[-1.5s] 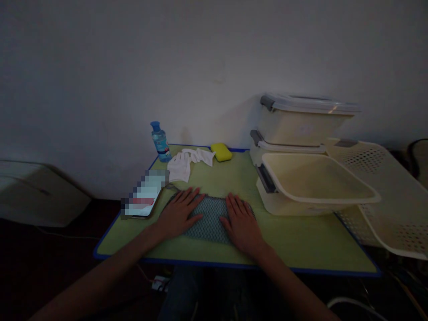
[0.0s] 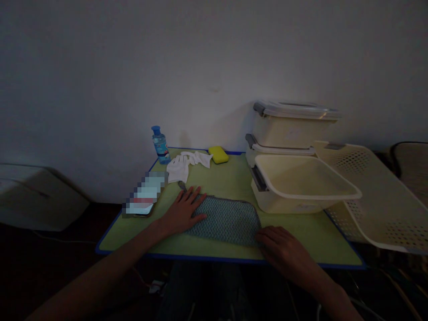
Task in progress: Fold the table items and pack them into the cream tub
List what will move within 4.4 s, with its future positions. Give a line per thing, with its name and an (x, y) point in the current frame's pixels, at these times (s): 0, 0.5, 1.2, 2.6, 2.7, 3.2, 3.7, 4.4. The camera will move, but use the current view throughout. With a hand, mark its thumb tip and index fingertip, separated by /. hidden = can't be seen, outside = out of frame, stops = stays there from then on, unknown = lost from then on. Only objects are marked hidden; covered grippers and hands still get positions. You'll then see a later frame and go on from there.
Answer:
blue-gray patterned cleaning cloth: (221, 219) (226, 209) (223, 210) (218, 215) (218, 214) stops
left hand: (205, 215)/(206, 194) (214, 198)/(219, 181) (228, 213)/(225, 189) (211, 218)/(209, 226) (208, 208)/(207, 216) (204, 198)/(203, 200) (202, 191)/(204, 195) (201, 191)/(202, 191)
right hand: (265, 244)/(255, 241) (248, 248)/(243, 248) (251, 233)/(244, 233) (237, 212)/(234, 211) (232, 203)/(230, 203) (225, 198)/(224, 199) (223, 190)/(222, 194) (221, 190)/(222, 189)

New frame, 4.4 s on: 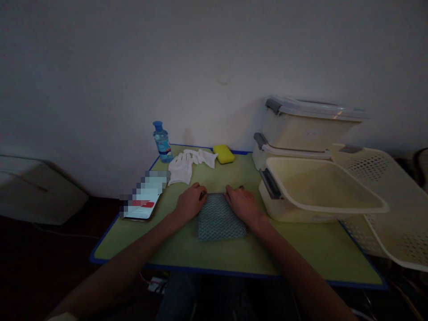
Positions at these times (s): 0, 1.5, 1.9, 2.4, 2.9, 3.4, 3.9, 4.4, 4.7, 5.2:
blue-gray patterned cleaning cloth: (220, 218) (219, 214) (219, 214) (208, 203) (207, 201) (208, 200) (207, 197) (207, 197) (208, 199) (207, 202)
left hand: (205, 194)/(206, 194) (219, 222)/(221, 200) (220, 223)/(221, 200) (198, 196)/(209, 181) (230, 211)/(231, 197) (226, 210)/(229, 194) (219, 216)/(215, 215) (215, 215)/(218, 214) (210, 206)/(213, 205) (209, 199)/(211, 195)
right hand: (227, 194)/(227, 192) (221, 216)/(219, 199) (221, 216)/(220, 199) (229, 222)/(223, 211) (237, 209)/(229, 211) (235, 215)/(226, 220) (235, 214)/(222, 215) (233, 217)/(222, 221) (229, 217)/(221, 219) (225, 221)/(222, 218)

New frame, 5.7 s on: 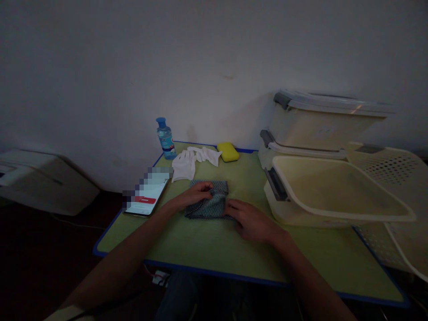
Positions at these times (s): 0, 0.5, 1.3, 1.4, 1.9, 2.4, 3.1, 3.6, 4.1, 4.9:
blue-gray patterned cleaning cloth: (208, 201) (208, 200) (208, 200) (208, 200) (207, 202) (206, 201) (207, 195) (206, 194) (223, 188) (219, 209)
left hand: (210, 197)/(213, 194) (211, 197)/(213, 192) (211, 196)/(212, 191) (210, 195)/(212, 190) (209, 192)/(211, 188) (210, 191)/(209, 186) (215, 210)/(226, 197) (220, 224)/(226, 200) (212, 195)/(219, 191) (226, 217)/(226, 192)
right hand: (238, 221)/(220, 218) (227, 219)/(223, 219) (225, 215)/(223, 218) (223, 214)/(222, 218) (220, 216)/(227, 211) (218, 217)/(212, 211) (220, 214)/(222, 216) (225, 212)/(220, 207) (240, 192)/(234, 188) (234, 196)/(235, 194)

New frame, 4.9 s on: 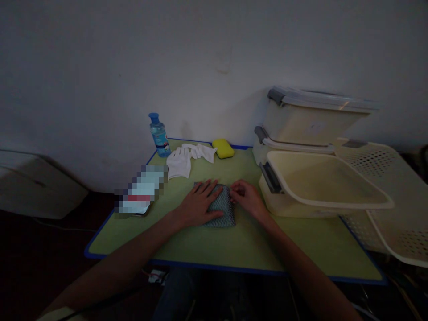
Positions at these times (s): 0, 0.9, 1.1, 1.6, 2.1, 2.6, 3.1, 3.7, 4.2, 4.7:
blue-gray patterned cleaning cloth: (216, 205) (217, 205) (217, 205) (217, 205) (213, 207) (211, 206) (211, 205) (219, 200) (219, 198) (220, 192)
left hand: (223, 213)/(223, 188) (226, 214)/(223, 186) (225, 217)/(223, 188) (226, 221)/(223, 190) (209, 201)/(211, 187) (209, 211)/(212, 190) (210, 211)/(212, 190) (213, 208)/(217, 190) (216, 225)/(217, 205) (200, 202)/(215, 199)
right hand: (230, 192)/(231, 190) (233, 195)/(232, 192) (232, 196)/(229, 195) (228, 212)/(224, 196) (220, 198)/(211, 187) (209, 214)/(212, 191) (210, 214)/(213, 191) (218, 221)/(215, 200) (234, 216)/(219, 207) (236, 206)/(221, 198)

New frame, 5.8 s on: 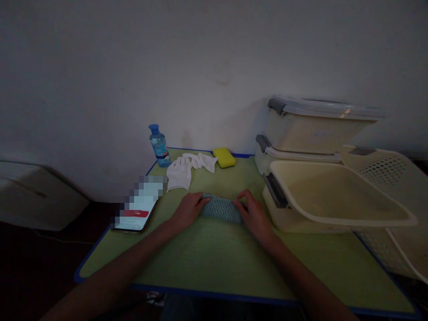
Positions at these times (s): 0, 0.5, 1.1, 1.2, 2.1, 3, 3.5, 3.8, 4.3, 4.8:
left hand: (208, 198)/(203, 207) (205, 197)/(205, 198) (206, 196)/(206, 198) (206, 197)/(206, 198) (203, 195)/(204, 193) (218, 220)/(218, 200) (217, 219)/(218, 201) (207, 202)/(212, 192) (201, 197)/(203, 188) (199, 198)/(206, 195)
right hand: (236, 201)/(236, 200) (234, 202)/(232, 201) (235, 202)/(231, 202) (234, 202)/(231, 202) (233, 200)/(233, 190) (221, 217)/(216, 200) (221, 216)/(217, 199) (230, 206)/(223, 198) (229, 206)/(225, 197) (230, 208)/(216, 201)

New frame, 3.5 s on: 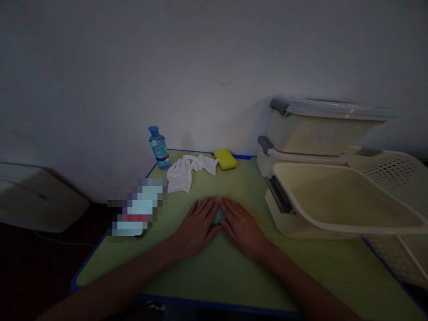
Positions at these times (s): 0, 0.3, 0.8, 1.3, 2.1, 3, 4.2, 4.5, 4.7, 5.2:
blue-gray patterned cleaning cloth: (218, 214) (219, 213) (219, 214) (218, 214) (219, 218) (221, 215) (223, 208) (224, 204) stops
left hand: (218, 224)/(219, 204) (208, 206)/(213, 195) (202, 201)/(203, 191) (200, 201)/(207, 199) (221, 219)/(220, 200) unknown
right hand: (222, 220)/(218, 203) (231, 210)/(225, 202) (231, 210)/(226, 201) (232, 213)/(217, 204) (214, 239)/(215, 204) (221, 241)/(224, 206) (238, 209)/(234, 203) (240, 197)/(242, 198) (239, 198)/(242, 198) (232, 205)/(234, 194)

